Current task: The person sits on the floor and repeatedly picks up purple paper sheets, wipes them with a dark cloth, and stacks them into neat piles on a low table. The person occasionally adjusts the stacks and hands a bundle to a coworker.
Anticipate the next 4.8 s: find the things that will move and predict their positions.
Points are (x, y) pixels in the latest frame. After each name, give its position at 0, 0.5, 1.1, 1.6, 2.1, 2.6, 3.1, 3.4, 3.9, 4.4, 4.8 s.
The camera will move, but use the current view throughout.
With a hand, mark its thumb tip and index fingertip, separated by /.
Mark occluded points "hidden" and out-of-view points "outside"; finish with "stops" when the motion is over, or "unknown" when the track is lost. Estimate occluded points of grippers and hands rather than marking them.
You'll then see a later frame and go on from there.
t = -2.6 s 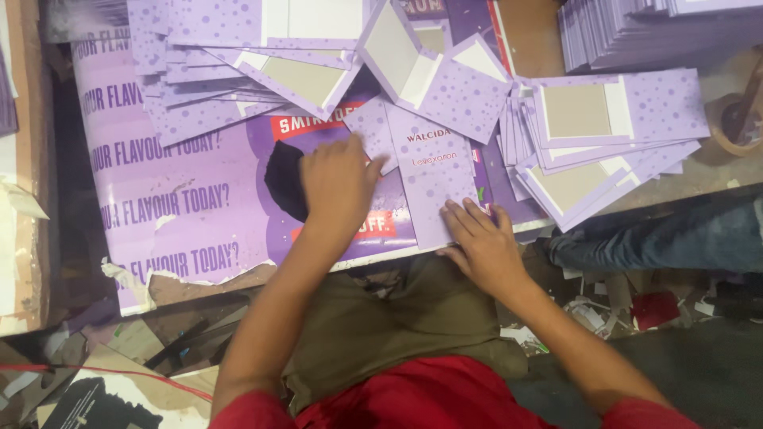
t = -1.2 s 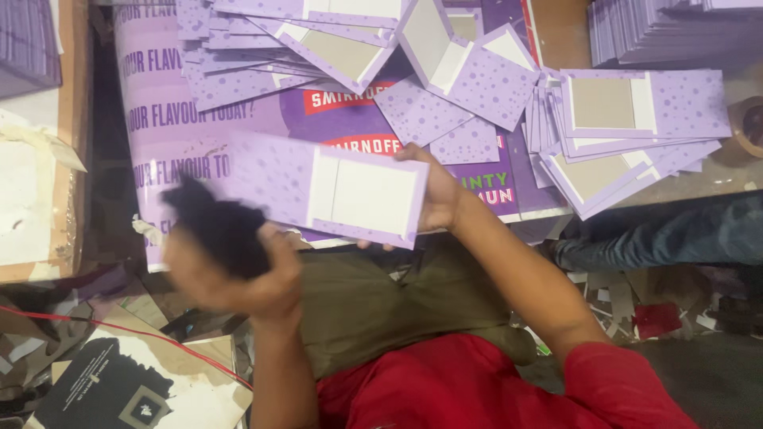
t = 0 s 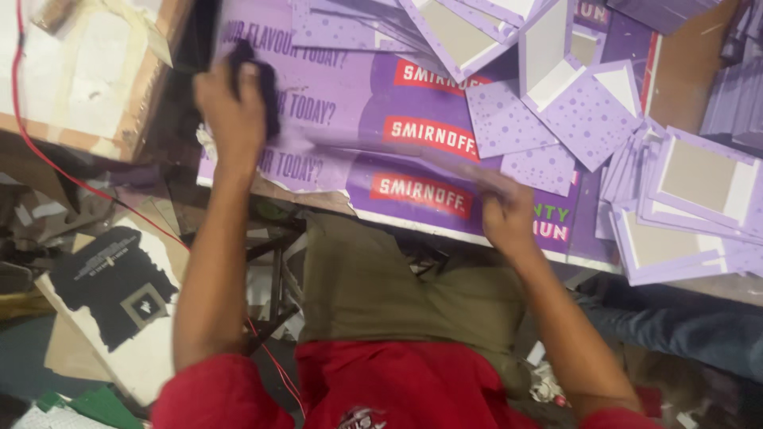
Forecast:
dark cloth: (254, 86) (326, 134) (238, 116) (246, 108) (239, 106) (210, 123) (349, 123) (394, 136) (410, 154) (308, 96) (351, 128)
purple dotted sheet with white panel: (399, 157) (373, 188) (405, 155) (486, 4) stops
purple dotted sheet with white panel: (563, 86) (563, 86) (563, 86) (563, 86) (572, 107) (581, 131) (425, 172) (443, 174) (435, 178) (392, 177) (396, 168)
left hand: (262, 85)/(244, 65) (344, 164)/(333, 140) (261, 133)/(237, 112) (265, 127)/(240, 103) (263, 122)/(235, 100) (229, 125)/(195, 112) (373, 149)/(366, 121) (390, 156)/(385, 125) (416, 186)/(406, 145) (347, 143)/(314, 110) (366, 162)/(354, 129)
right hand: (477, 188)/(461, 166) (462, 218)/(433, 196) (479, 169)/(462, 160) outside unknown

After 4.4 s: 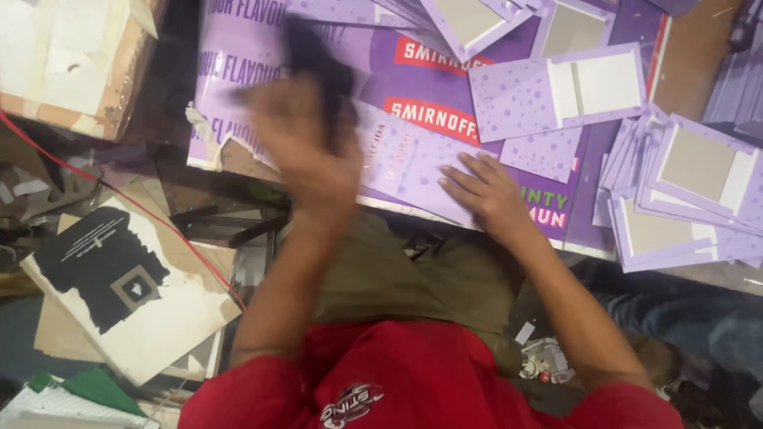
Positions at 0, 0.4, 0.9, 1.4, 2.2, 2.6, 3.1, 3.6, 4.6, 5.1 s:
dark cloth: (312, 74) (353, 108) (325, 91) (259, 65) (269, 59) (268, 61) (380, 114) (307, 78) (446, 163) (276, 76)
purple dotted sheet with white panel: (393, 161) (398, 152) (387, 152) outside outside outside hidden hidden hidden hidden
purple dotted sheet with white panel: (557, 92) (557, 92) (557, 92) (557, 92) (546, 92) (571, 120) (420, 161) (406, 151) (381, 152) (487, 48)
left hand: (351, 125)/(319, 89) (367, 144)/(356, 109) (339, 123)/(345, 90) (283, 89)/(261, 56) (286, 89)/(265, 54) (283, 79)/(261, 51) (390, 138)/(391, 100) (329, 105)/(316, 76) (451, 199)/(454, 163) (288, 107)/(275, 80)

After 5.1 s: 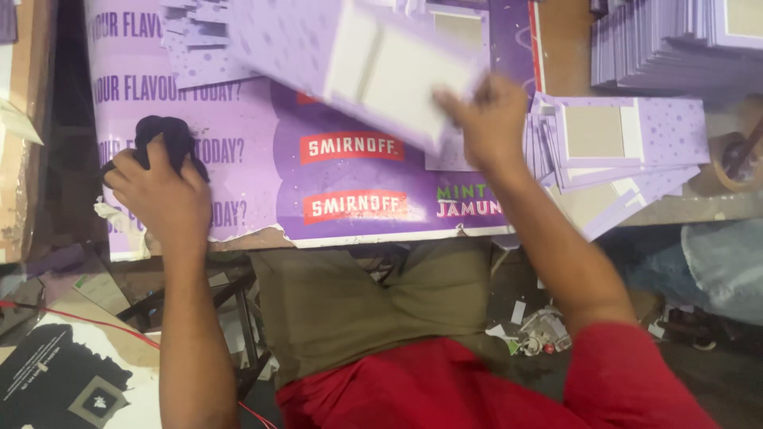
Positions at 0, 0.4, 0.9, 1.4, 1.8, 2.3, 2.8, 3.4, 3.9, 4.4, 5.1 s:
dark cloth: (165, 143) (172, 139) (167, 129) (171, 133) (159, 135) (157, 142) (230, 147) (228, 154) (225, 148) (235, 164) (118, 146)
purple dotted sheet with white panel: (352, 54) outside stops
purple dotted sheet with grey panel: (632, 131) (632, 131) (644, 124) (617, 116) outside (351, 181) (313, 192) (214, 176) (241, 177) (244, 202) (250, 190)
left hand: (189, 168)/(164, 146) (187, 166)/(162, 144) (180, 166)/(158, 140) (184, 168)/(161, 143) (179, 168)/(152, 146) (176, 162)/(142, 141) (271, 169)/(254, 146) (256, 184)/(235, 156) (245, 173)/(217, 146) (266, 209)/(243, 178) (161, 169)/(151, 143)

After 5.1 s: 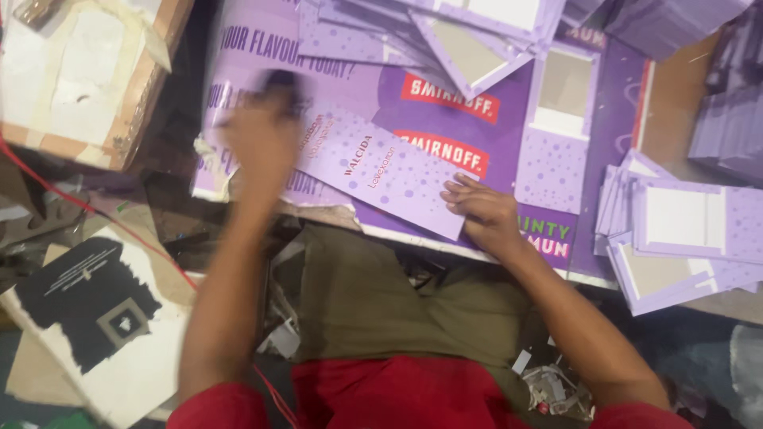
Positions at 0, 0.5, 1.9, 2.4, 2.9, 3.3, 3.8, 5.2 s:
dark cloth: (277, 95) (268, 105) (277, 97) (277, 99) (273, 95) (274, 97) (442, 182) (441, 227)
purple dotted sheet with grey panel: (376, 167) (487, 10) stops
purple dotted sheet with white panel: (703, 219) (703, 219) outside outside (627, 107) (504, 98) (382, 169) (390, 143)
left hand: (300, 125)/(299, 102) (283, 114)/(261, 89) (283, 125)/(267, 100) (283, 124)/(267, 100) (285, 120)/(264, 95) (290, 114)/(266, 89) (433, 204)/(436, 169) (466, 205)/(453, 209)
right hand: (461, 209)/(453, 206) (593, 42)/(643, 6) (673, 269)/(668, 185) (653, 247)/(685, 158) (533, 138)/(633, 64) (487, 164)/(576, 108) (446, 185)/(444, 171) (455, 211)/(489, 152)

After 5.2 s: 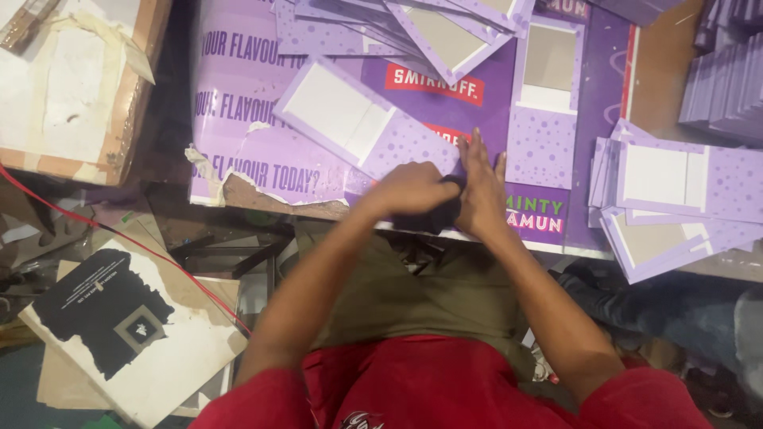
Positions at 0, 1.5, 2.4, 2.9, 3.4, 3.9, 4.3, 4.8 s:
dark cloth: (429, 212) (405, 214) (517, 186) (645, 187) (644, 203) (614, 228) (592, 284) (605, 256)
purple dotted sheet with white panel: (370, 129) outside outside stops
bundle of purple dotted sheets: (685, 197) (685, 197) (690, 225) (701, 222) (692, 223) (666, 236) (645, 277) (685, 254)
left hand: (453, 188)/(441, 193) (401, 242)/(404, 219) (526, 206)/(525, 176) (694, 198)/(680, 161) (702, 213)/(658, 203) (673, 226)/(641, 228) (640, 280)/(617, 262) (613, 251)/(660, 187)
right hand: (444, 195)/(473, 133) outside (674, 247)/(680, 250) (684, 234)/(669, 235) (677, 242)/(659, 243) (656, 251)/(651, 275) (615, 283)/(620, 289) (644, 239)/(692, 237)

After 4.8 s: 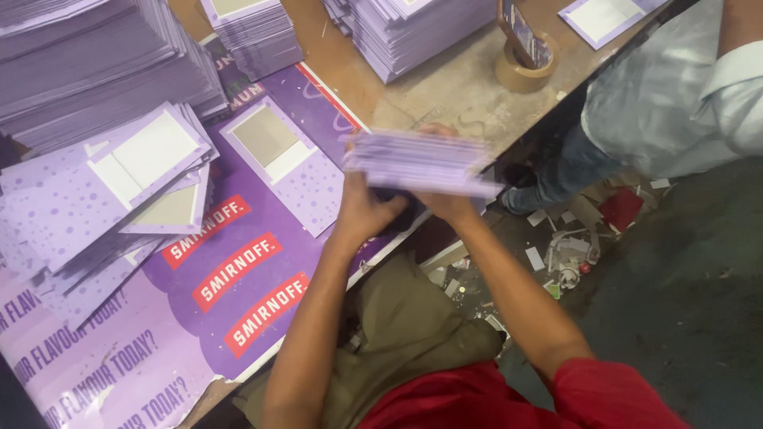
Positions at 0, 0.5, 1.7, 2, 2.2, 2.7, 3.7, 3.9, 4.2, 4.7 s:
dark cloth: (399, 209) (388, 210) (386, 186) (391, 185) (395, 193) (398, 179) (323, 189) (318, 188) (320, 187) (326, 190)
bundle of purple dotted sheets: (420, 164) (402, 114) (378, 100) (392, 78) (404, 74) (407, 70) (392, 113) (383, 119) (377, 121) (372, 124)
left hand: (402, 197)/(367, 141) (393, 197)/(352, 133) (396, 173)/(353, 106) (401, 173)/(375, 110) (400, 175)/(389, 125) (401, 167)/(386, 122) (322, 177)/(341, 153) (319, 175)/(336, 152) (322, 171)/(336, 147) (332, 169)/(347, 136)
right hand: (404, 172)/(421, 142) (395, 170)/(416, 126) (406, 129)/(445, 58) (463, 63)/(471, 37) (480, 48)/(474, 32) (482, 50)/(472, 39) (416, 120)/(435, 114) (403, 147)/(425, 110) (407, 179)/(428, 114) (431, 187)/(450, 113)

